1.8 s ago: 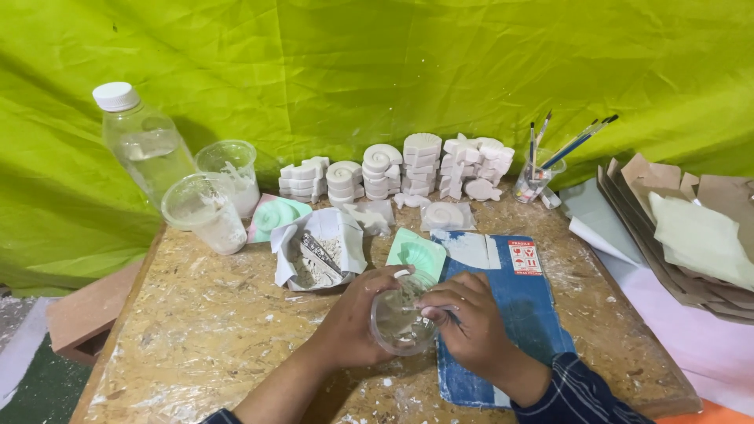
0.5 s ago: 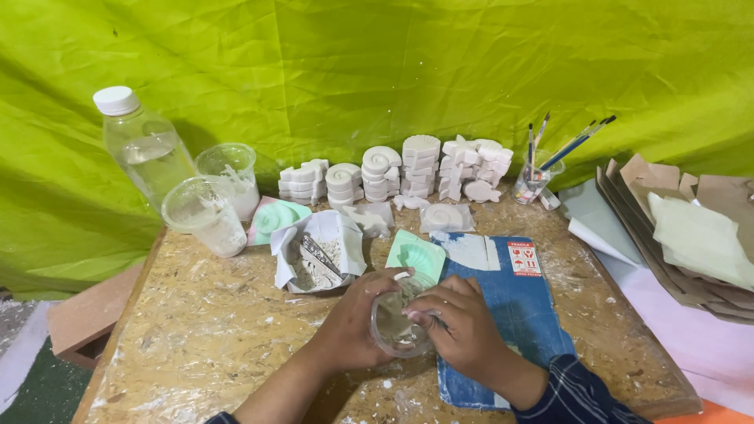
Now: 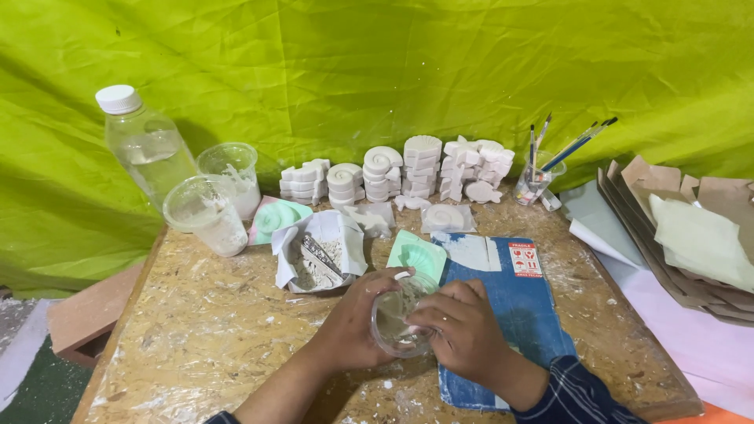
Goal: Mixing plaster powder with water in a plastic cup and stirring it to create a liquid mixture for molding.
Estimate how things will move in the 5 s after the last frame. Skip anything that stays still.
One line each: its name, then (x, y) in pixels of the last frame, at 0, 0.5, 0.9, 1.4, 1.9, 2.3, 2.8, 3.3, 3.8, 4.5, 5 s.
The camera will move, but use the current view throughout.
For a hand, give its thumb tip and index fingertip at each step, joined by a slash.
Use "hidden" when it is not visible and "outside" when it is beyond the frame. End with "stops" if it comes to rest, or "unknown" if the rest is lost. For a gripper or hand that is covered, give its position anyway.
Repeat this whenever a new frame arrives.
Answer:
clear plastic spoon: (409, 330) (403, 325) (419, 309) (406, 323) (415, 315) (413, 324) (399, 327) (412, 327) (403, 318) stops
right hand: (419, 321)/(411, 323) (428, 316)/(404, 323) (433, 313)/(424, 303) (415, 312)/(405, 317) (421, 314)/(416, 311) (427, 315)/(419, 318) (430, 327)/(400, 330) (420, 325)/(415, 326) (425, 319)/(409, 322) (419, 322)/(409, 324) (423, 321)/(406, 328)

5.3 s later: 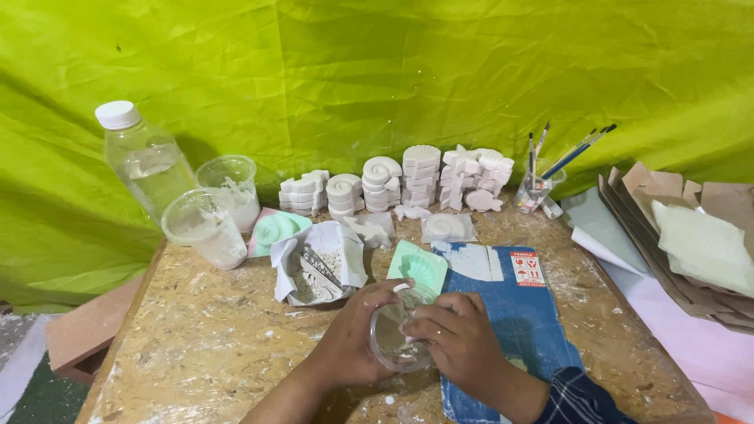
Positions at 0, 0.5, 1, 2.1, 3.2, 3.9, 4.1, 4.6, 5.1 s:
clear plastic spoon: (405, 333) (404, 339) (412, 335) (409, 336) (405, 338) (428, 325) (411, 343) (407, 338) (434, 321)
right hand: (427, 328)/(407, 334) (423, 335)/(407, 342) (438, 330)/(417, 333) (434, 332)/(411, 334) (440, 335)/(409, 340) (441, 329)/(436, 322) (421, 337)/(410, 340) (430, 334)/(409, 335) (452, 322)/(441, 321)

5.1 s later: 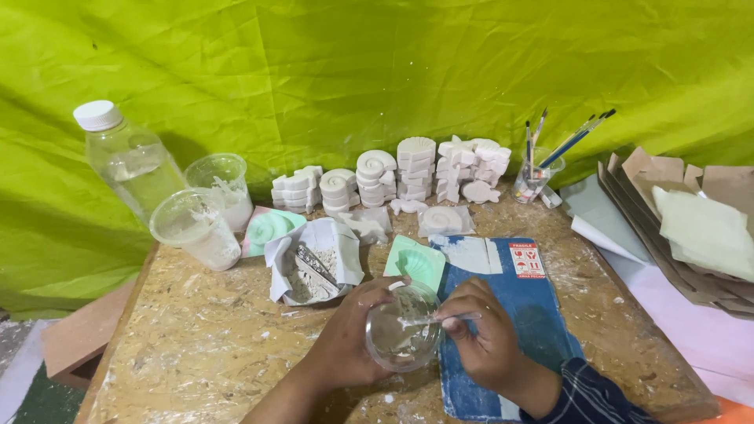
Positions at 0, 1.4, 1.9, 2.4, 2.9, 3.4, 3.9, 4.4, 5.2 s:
clear plastic spoon: (429, 319) (403, 332) (402, 340) (404, 337) (419, 317) (406, 330) (402, 336) stops
right hand: (447, 320)/(436, 318) (430, 322)/(405, 327) (427, 327)/(402, 341) (424, 321)/(406, 334) (429, 321)/(421, 314) (434, 322)/(407, 330) (432, 332)/(403, 338) (438, 340)/(405, 338) (427, 327)/(403, 333)

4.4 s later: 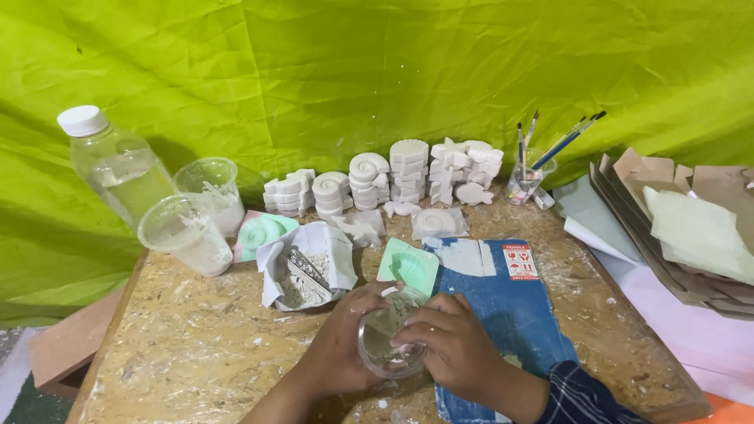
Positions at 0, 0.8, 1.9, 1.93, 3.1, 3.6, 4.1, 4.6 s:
clear plastic mixing cup: (394, 338) (393, 337) (210, 285) (209, 282) (259, 292) (260, 288) (253, 284) (245, 282)
clear plastic spoon: (397, 340) (395, 341) (228, 270) stops
clear plastic powder spoon: (217, 193) (217, 193) (217, 193) (217, 193) (215, 183) (219, 174) (231, 169) (233, 169)
left hand: (407, 370)/(387, 307) (407, 370)/(387, 304) (245, 324)/(172, 241) (249, 320)/(175, 244) (282, 330)/(238, 261) (286, 324)/(237, 259) (279, 312)/(231, 252) (270, 309)/(219, 247)
right hand: (433, 343)/(399, 343) (421, 331)/(397, 338) (306, 211)/(295, 181) (286, 207)/(278, 177) (201, 165)/(214, 179) (206, 146)/(213, 165) (233, 137)/(230, 146) (257, 134)/(254, 142)

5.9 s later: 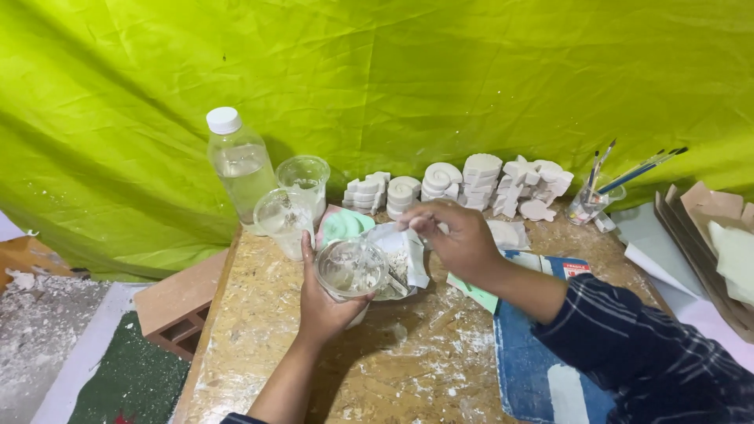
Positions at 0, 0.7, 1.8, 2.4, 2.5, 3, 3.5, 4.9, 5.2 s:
clear plastic mixing cup: (351, 270) (360, 277) (476, 327) (479, 339) stops
clear plastic spoon: (364, 266) (364, 266) (491, 328) (500, 345) (510, 342) (489, 342) (486, 350) (494, 343) (505, 345)
clear plastic powder spoon: (383, 232) (312, 187) stops
left hand: (378, 298)/(301, 233) (387, 311)/(314, 238) (489, 358)/(468, 296) (487, 376)/(472, 306) (488, 373)/(475, 307) (482, 373)/(471, 305) (486, 371)/(474, 309) stops
right hand: (412, 217)/(400, 216) (395, 195)/(391, 168) (493, 338)/(493, 329) (504, 349)/(499, 345) (515, 346)/(508, 338) (500, 343)/(490, 343) (496, 346)/(482, 350) (497, 345)/(496, 345) (511, 355)/(509, 349)

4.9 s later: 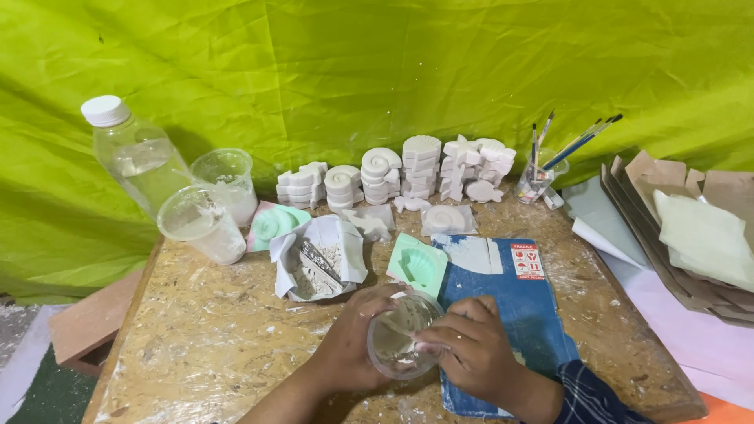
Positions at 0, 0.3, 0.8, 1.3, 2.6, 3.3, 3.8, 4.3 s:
right hand: (420, 339)/(418, 339) (430, 349)/(430, 342) (419, 332)/(408, 333) (421, 344)/(421, 338) (423, 339)/(422, 338) (436, 342)/(430, 335) (428, 334)/(413, 344) (424, 341)/(412, 347)

